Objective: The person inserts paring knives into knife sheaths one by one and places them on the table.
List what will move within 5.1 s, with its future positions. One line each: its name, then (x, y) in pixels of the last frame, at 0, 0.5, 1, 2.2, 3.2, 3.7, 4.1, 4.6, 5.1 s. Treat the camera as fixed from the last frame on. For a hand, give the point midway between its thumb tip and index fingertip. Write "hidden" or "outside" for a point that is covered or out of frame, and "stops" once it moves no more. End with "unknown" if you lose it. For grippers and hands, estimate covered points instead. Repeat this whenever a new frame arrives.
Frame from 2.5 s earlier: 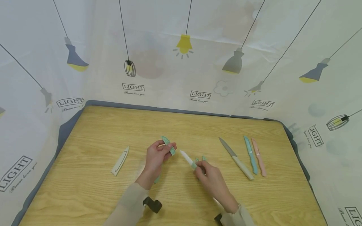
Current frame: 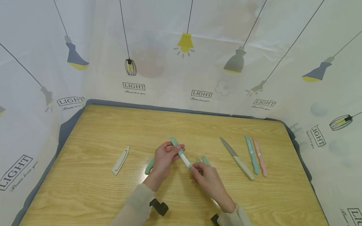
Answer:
green paring knife with white blade: (191, 167) (190, 166) (189, 166) (187, 162) (188, 160) (187, 161) (190, 163) (209, 155) (237, 151)
mint green knife sheath: (176, 146) (177, 146) (177, 147) (178, 147) (180, 148) (179, 148) (182, 150) (204, 144) (233, 141)
left hand: (180, 143) (180, 143) (180, 144) (180, 144) (183, 145) (182, 146) (184, 147) (180, 146) (172, 145)
right hand: (190, 166) (189, 165) (188, 164) (186, 160) (186, 158) (186, 160) (188, 161) (208, 155) (233, 151)

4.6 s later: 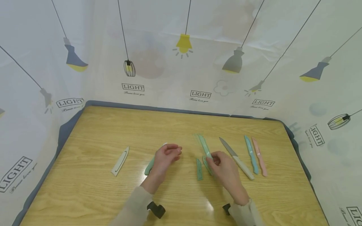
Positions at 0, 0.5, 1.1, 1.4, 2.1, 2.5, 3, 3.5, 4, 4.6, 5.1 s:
green paring knife with white blade: (209, 155) (236, 151) (245, 149) (243, 151) stops
mint green knife sheath: (204, 144) (232, 141) (241, 140) (240, 142) stops
left hand: (179, 146) (171, 146) (167, 145) (166, 145) (164, 144) (155, 141) (167, 143) (191, 154) (200, 162) (196, 156) (166, 138)
right hand: (207, 156) (233, 151) (242, 151) (241, 155) (241, 157) (241, 151) (239, 152) (238, 154) (238, 154) (239, 153) (257, 150)

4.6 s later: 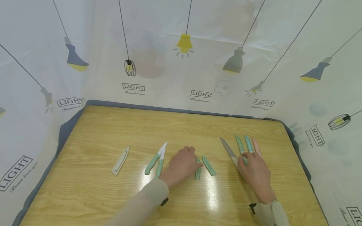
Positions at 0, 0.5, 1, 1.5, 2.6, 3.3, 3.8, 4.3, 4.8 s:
white knife sheath: (120, 161) (120, 161) (120, 161) (120, 161) (122, 157) (131, 152) (151, 143) (162, 147) (168, 148)
green paring knife with white blade: (156, 158) (156, 158) (156, 158) (155, 157) (149, 156) stops
left hand: (196, 156) (166, 138) (146, 142) (157, 155) (127, 155) (137, 144) (153, 137) (163, 141) (169, 142)
right hand: (239, 153) (258, 150) (262, 156) (253, 154) (247, 154) (246, 154) (243, 154) (237, 154) (232, 158)

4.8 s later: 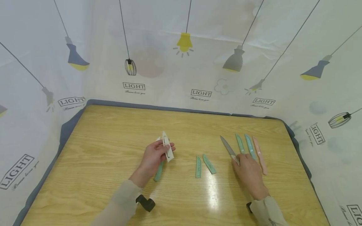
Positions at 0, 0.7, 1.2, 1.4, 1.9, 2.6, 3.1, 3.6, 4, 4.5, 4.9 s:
white knife sheath: (168, 147) (169, 146) (169, 143) (169, 142) (169, 140) (167, 139) (168, 139) (170, 139) (172, 140) stops
steel knife with white handle: (234, 158) (232, 157) (221, 156) (217, 158) (207, 163) (202, 168) (201, 169) (200, 170) (198, 170) (196, 170) (195, 168)
left hand: (170, 141) (171, 140) (172, 137) (171, 136) (171, 135) (168, 133) (169, 133) (172, 133) (175, 135) stops
right hand: (233, 157) (231, 157) (221, 155) (217, 157) (206, 162) (201, 168) (200, 167) (198, 169) (196, 168) stops

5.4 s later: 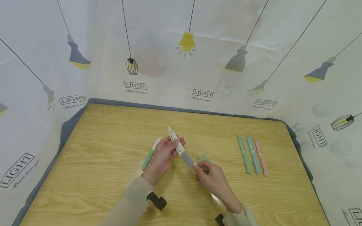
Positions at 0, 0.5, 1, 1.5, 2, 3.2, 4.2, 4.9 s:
white knife sheath: (176, 141) (177, 141) (179, 142) (179, 142) (179, 142) (181, 144) (182, 146) (191, 145)
steel knife with white handle: (195, 166) (194, 164) (194, 163) (193, 160) (192, 159) (191, 157) (192, 160) (200, 161)
left hand: (179, 136) (180, 136) (181, 137) (181, 137) (182, 138) (184, 139) (185, 142) (189, 145)
right hand: (194, 165) (193, 163) (193, 161) (192, 160) (191, 158) (189, 156) (190, 159) (200, 161)

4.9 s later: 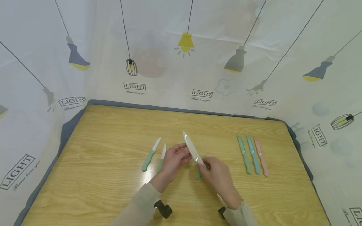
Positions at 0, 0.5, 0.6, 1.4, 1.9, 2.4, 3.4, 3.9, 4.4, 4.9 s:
white knife sheath: (191, 146) (218, 141) (221, 141) (231, 143) stops
steel knife with white handle: (200, 161) (223, 156) (227, 156) (235, 156) stops
mint green knife sheath: (199, 172) (199, 172) (199, 172) (199, 172) (199, 172) (199, 172) (200, 168) (197, 162) (195, 161) (185, 159)
left hand: (188, 145) (177, 143) (176, 142) (171, 144) (178, 146) (192, 151) (200, 163) (195, 161) (193, 161) (186, 158)
right hand: (199, 161) (222, 157) (225, 156) (233, 159) (233, 158) (235, 154) (232, 154) (231, 154) (229, 154) (220, 154)

